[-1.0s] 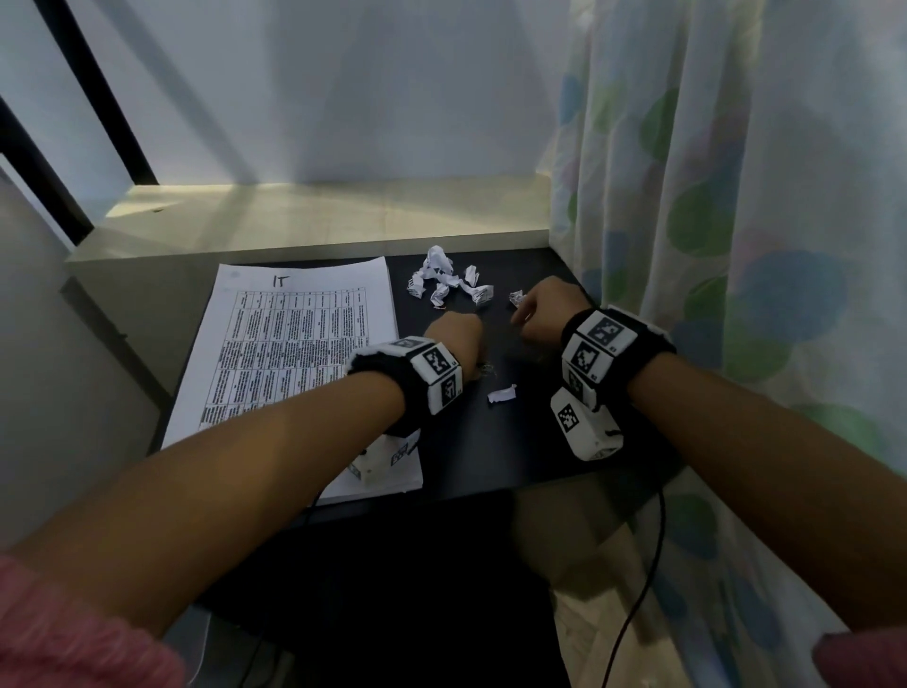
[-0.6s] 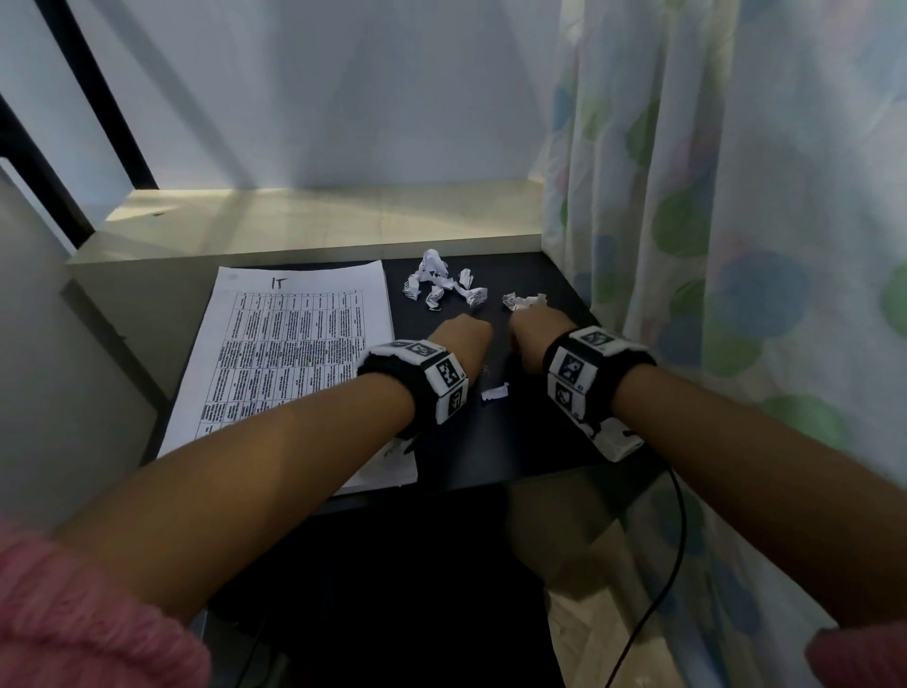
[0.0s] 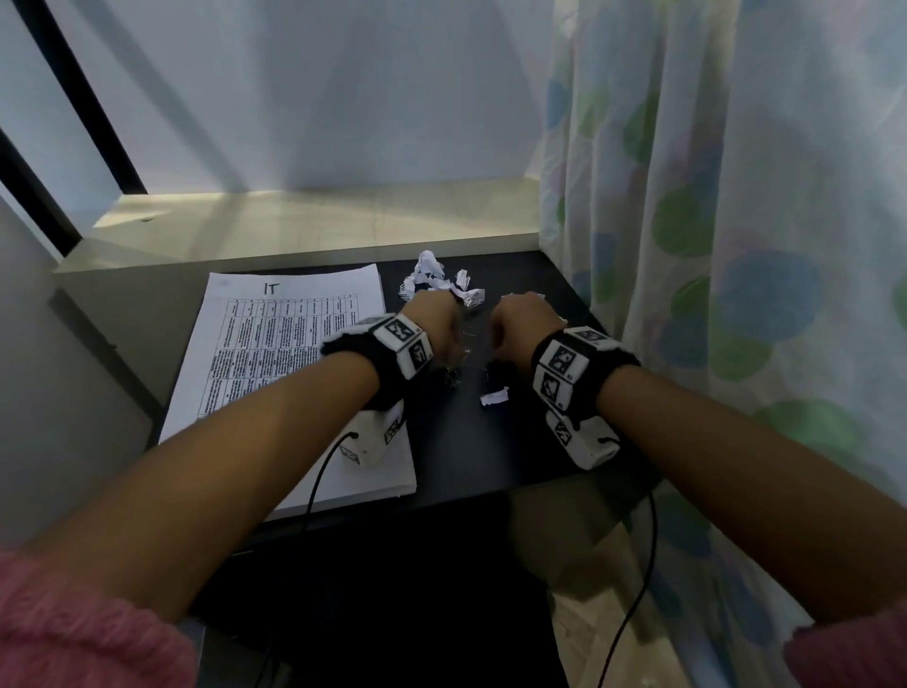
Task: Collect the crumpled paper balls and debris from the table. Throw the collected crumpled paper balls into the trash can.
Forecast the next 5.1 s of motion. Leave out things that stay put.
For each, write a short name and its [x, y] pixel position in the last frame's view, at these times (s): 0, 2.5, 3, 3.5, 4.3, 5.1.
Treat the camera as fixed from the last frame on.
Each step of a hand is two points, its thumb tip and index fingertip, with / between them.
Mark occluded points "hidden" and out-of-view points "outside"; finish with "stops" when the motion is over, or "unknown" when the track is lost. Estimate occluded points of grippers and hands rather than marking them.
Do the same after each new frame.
small white paper scrap: [495, 397] [495, 397] [495, 397] [495, 397] [492, 415] [521, 333]

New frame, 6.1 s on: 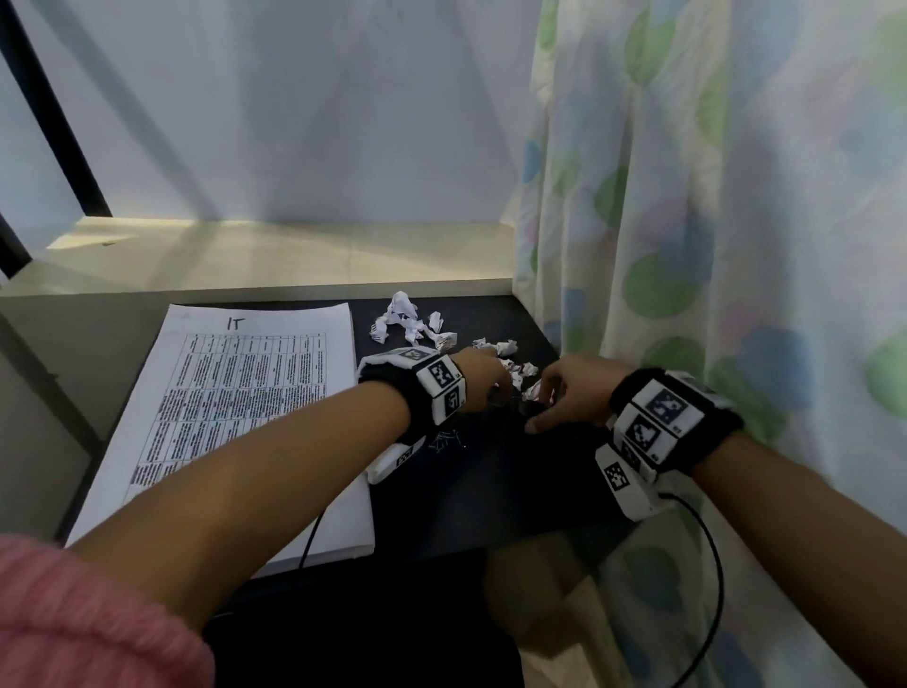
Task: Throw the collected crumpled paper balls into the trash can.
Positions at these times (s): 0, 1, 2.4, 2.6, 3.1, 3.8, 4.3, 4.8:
left hand: [489, 391]/[504, 393] [475, 412]/[506, 388] [419, 445]/[411, 422] [435, 431]/[430, 413] [430, 420]/[426, 412] [452, 452]/[444, 427] [454, 421]/[448, 413] [449, 428]/[432, 421]
right hand: [527, 425]/[544, 406] [567, 411]/[591, 399] [479, 435]/[469, 432] [450, 425]/[454, 421] [464, 413]/[456, 407] [488, 429]/[476, 423] [492, 442]/[478, 437] [490, 434]/[474, 431]

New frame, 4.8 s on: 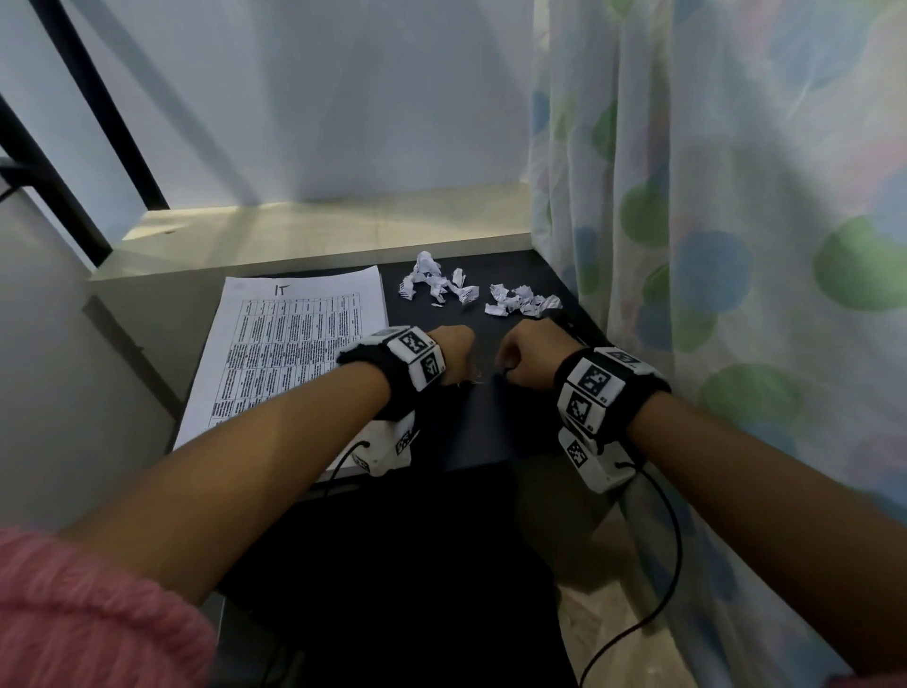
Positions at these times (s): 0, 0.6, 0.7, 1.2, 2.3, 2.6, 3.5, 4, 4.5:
bunch of metal staples: [475, 379] [424, 343] [422, 347] [431, 364] [418, 359] [419, 362] [390, 363] [397, 370] hidden
left hand: [473, 365]/[458, 362] [423, 329]/[422, 344] [418, 330]/[419, 344] [426, 346]/[429, 361] [416, 342]/[416, 355] [417, 344]/[418, 356] [385, 352]/[381, 361] [388, 360]/[384, 370] [291, 362]/[287, 371]
right hand: [510, 368]/[496, 367] [477, 353]/[452, 338] [478, 356]/[448, 347] [480, 385]/[469, 386] [488, 370]/[479, 357] [477, 376]/[472, 370] [484, 370]/[479, 362] [479, 376]/[477, 357] [494, 346]/[485, 335]

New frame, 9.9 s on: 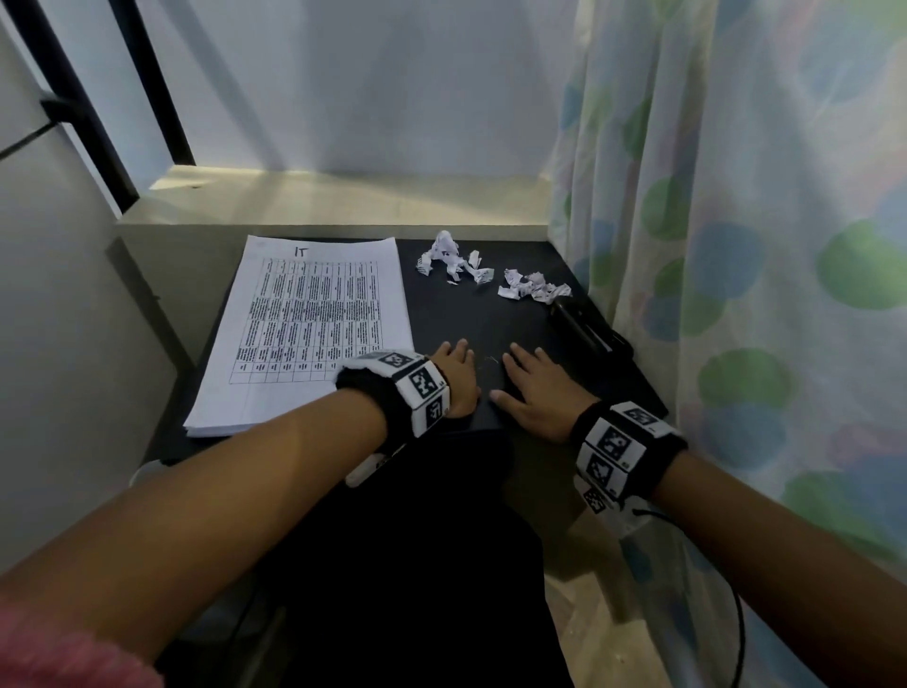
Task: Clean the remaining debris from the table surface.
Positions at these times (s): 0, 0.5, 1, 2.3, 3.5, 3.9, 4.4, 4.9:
left hand: [476, 383]/[467, 343] [471, 370]/[462, 352] [470, 371]/[478, 347] [476, 363]/[465, 351] [487, 359]/[476, 346] [491, 358]/[484, 353] [446, 326]/[432, 333] [461, 358]/[469, 347]
right hand: [492, 393]/[503, 355] [495, 381]/[492, 351] [515, 381]/[505, 361] [516, 389]/[506, 364] [540, 381]/[525, 375] [538, 385]/[526, 378] [518, 386]/[515, 366] [478, 390]/[489, 357]

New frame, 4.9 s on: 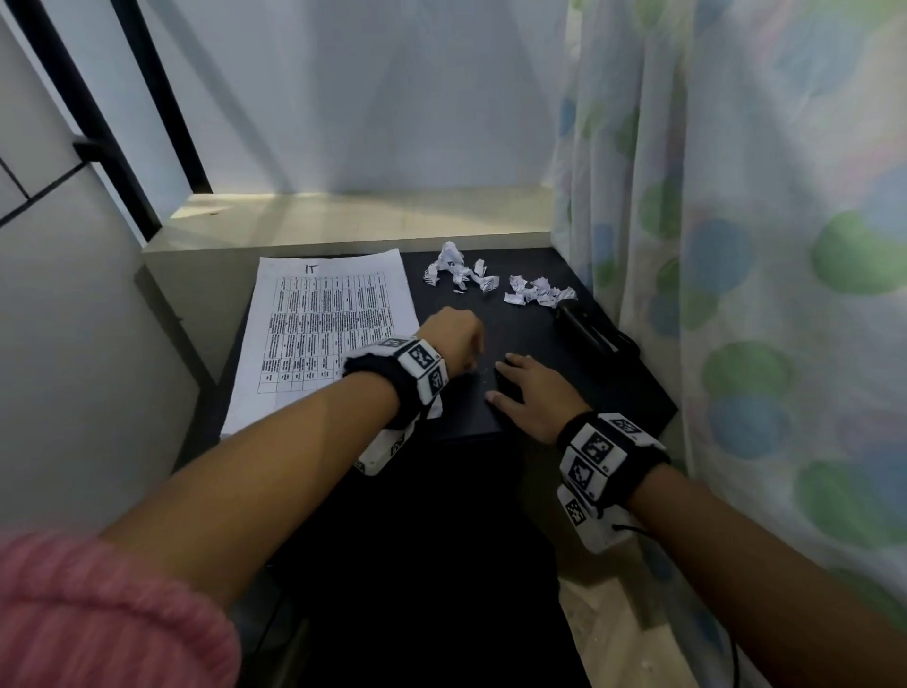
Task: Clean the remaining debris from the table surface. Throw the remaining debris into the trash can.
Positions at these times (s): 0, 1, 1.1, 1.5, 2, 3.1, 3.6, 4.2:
left hand: [469, 363]/[477, 353] [485, 366]/[484, 352] [477, 363]/[477, 356] [471, 372]/[475, 363] [488, 355]/[484, 350] [352, 331]/[341, 323] [150, 420]/[121, 419] [143, 562]/[146, 562]
right hand: [487, 394]/[497, 362] [499, 396]/[502, 366] [505, 397]/[506, 368] [487, 392]/[484, 369] [488, 396]/[486, 388] [457, 409]/[468, 365] [379, 341]/[370, 346] [137, 532]/[147, 529]

